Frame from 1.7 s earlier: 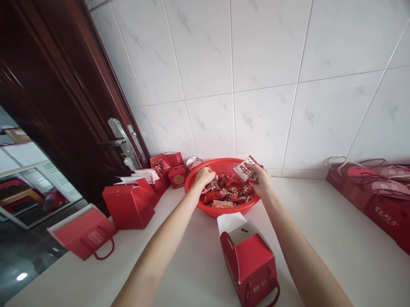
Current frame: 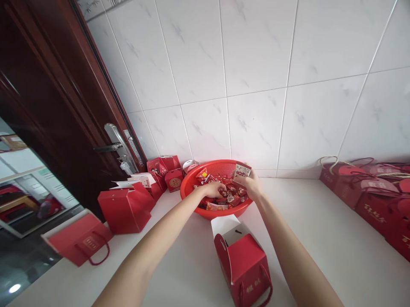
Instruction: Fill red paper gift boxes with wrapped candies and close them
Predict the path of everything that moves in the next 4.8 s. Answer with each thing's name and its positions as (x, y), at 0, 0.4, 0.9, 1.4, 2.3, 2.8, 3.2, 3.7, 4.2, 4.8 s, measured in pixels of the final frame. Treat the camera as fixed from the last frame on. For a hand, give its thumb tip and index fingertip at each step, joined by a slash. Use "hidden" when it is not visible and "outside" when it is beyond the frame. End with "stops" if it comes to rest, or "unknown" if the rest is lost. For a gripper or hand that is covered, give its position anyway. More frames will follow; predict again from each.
right hand: (233, 177)/(237, 170) (251, 159)/(243, 161) (255, 160)/(245, 161) (252, 157)/(246, 162) (251, 157)/(244, 162) (251, 156)/(243, 162) (242, 162)/(240, 163) (233, 166)/(232, 169) (238, 168)/(242, 166) (240, 167)/(245, 167)

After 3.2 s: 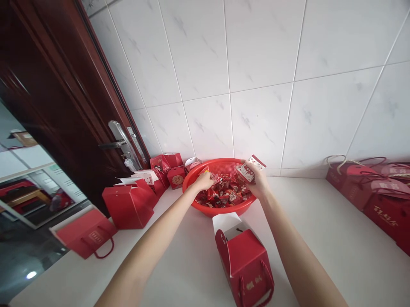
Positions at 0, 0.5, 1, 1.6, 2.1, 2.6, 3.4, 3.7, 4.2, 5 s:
red paper gift box with rope handles: (244, 260) (244, 260) (244, 260) (244, 260) (244, 260) (244, 260) (244, 260) (244, 260) (244, 260) (228, 281)
bunch of wrapped candies: (250, 170) (243, 171) (248, 169) (249, 169) (248, 169) (247, 170) (250, 172) (260, 178) (258, 193) (264, 195)
left hand: (218, 182)/(215, 184) (229, 171)/(230, 166) (227, 186)/(232, 179) (217, 184)/(224, 180) (228, 188)/(225, 189) (226, 191)/(229, 189) (223, 175)/(222, 183) (229, 181)/(231, 171) (244, 195)/(246, 189) (233, 249)/(224, 250)
right hand: (244, 160)/(243, 161) (236, 164)/(234, 167) (241, 166)/(245, 165) (243, 166)/(247, 166) (242, 165)/(246, 166) (241, 165)/(246, 166) (245, 166)/(249, 167) (247, 172)/(252, 170) (239, 192)/(243, 183) (243, 201)/(246, 185)

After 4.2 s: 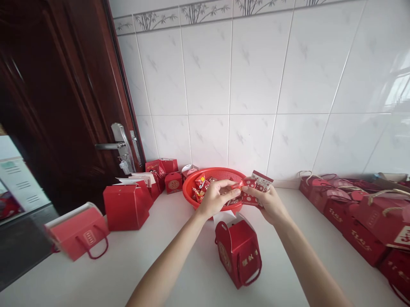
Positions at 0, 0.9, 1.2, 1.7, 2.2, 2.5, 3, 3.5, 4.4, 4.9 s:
red paper gift box with rope handles: (238, 250) (226, 267) (224, 279) (240, 245) (232, 259) (225, 271) (243, 235) (244, 244) (250, 258) (252, 250)
bunch of wrapped candies: (254, 189) (257, 191) (258, 195) (254, 200) (250, 203) (249, 205) (242, 206) (247, 205) (246, 210) (249, 210)
left hand: (244, 191)/(243, 189) (232, 237)/(224, 239) (226, 239)/(232, 240) (233, 217)/(233, 222) (233, 242)/(226, 230) (223, 239)/(227, 223) (222, 217)/(232, 225) (235, 218)/(234, 222) (245, 234)/(236, 230) (233, 239)/(235, 248)
right hand: (242, 187)/(242, 183) (244, 195)/(244, 185) (246, 200)/(245, 189) (245, 208)/(242, 197) (243, 212)/(240, 204) (240, 216)/(237, 206) (240, 216)/(236, 208) (245, 214)/(242, 208) (249, 223)/(236, 213) (249, 222)/(238, 212)

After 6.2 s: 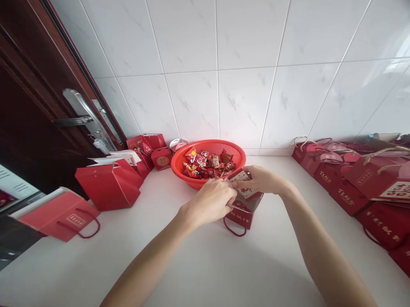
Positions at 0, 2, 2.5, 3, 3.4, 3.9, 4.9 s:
bunch of wrapped candies: (242, 187) (236, 202) (237, 206) hidden hidden hidden hidden
right hand: (231, 185)/(243, 184) (247, 197)/(242, 195) (244, 190)/(240, 188) (246, 191)/(244, 179) (245, 189)/(248, 180) (242, 193)/(249, 191) (246, 193)/(247, 187)

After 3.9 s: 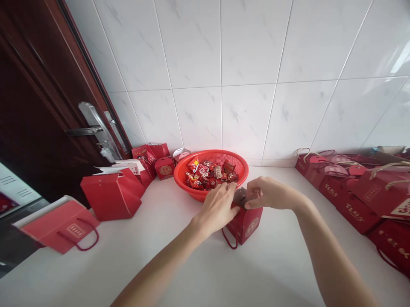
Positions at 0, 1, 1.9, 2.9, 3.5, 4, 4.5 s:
red paper gift box with rope handles: (245, 218) (247, 217) (247, 216) (252, 221) (252, 221) (254, 226) (258, 219)
left hand: (235, 207)/(236, 191) (245, 207)/(239, 210) (241, 211)/(243, 206) (243, 213)/(249, 203) (247, 190)/(248, 182) (257, 203)/(260, 184) (253, 210)/(250, 208)
right hand: (246, 207)/(253, 204) (250, 206)/(251, 200) (257, 204)/(253, 205) (249, 207)/(247, 203) (246, 199)/(251, 202) (248, 193)/(252, 196) unknown

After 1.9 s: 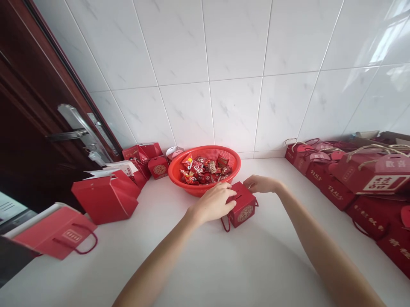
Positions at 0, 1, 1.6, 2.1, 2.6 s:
red paper gift box with rope handles: (241, 206) (245, 209) (244, 208) (246, 212) (251, 207)
left hand: (235, 201)/(237, 196) (237, 202)/(242, 193) (237, 180)/(238, 173) (247, 191)/(249, 174) (246, 199)/(243, 197)
right hand: (250, 194)/(246, 195) (241, 197)/(240, 193) (237, 189)/(243, 192) (239, 184)/(243, 186) unknown

